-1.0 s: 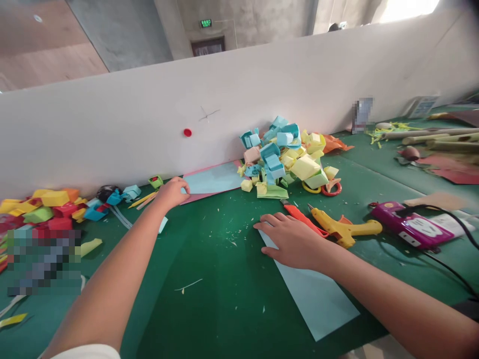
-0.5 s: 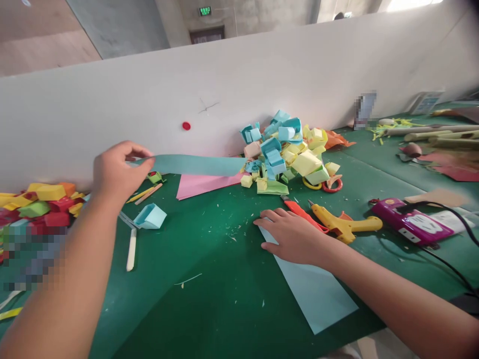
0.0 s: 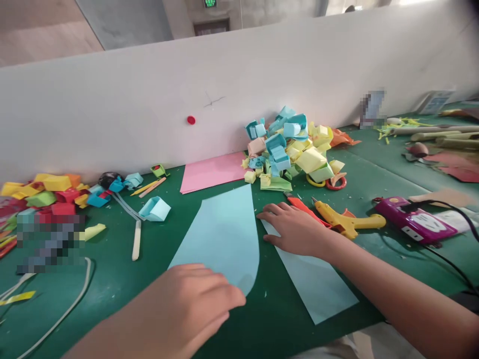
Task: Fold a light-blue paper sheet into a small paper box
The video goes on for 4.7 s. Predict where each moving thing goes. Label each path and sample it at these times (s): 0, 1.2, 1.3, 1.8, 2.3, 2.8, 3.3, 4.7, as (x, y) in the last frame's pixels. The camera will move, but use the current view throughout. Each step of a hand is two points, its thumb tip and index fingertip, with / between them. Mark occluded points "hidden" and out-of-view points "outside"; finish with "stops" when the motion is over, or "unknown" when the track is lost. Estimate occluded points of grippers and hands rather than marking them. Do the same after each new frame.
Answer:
light-blue paper sheet: hidden (233, 270) (229, 268) (222, 226) (230, 217) (232, 218) (241, 233) (236, 230)
right hand: (267, 235)/(259, 218) (269, 222)/(253, 211) (265, 236)/(249, 214) (271, 203)/(269, 189) (273, 199)/(273, 185) (275, 195)/(276, 178) (267, 208)/(262, 200) (251, 255)/(239, 235)

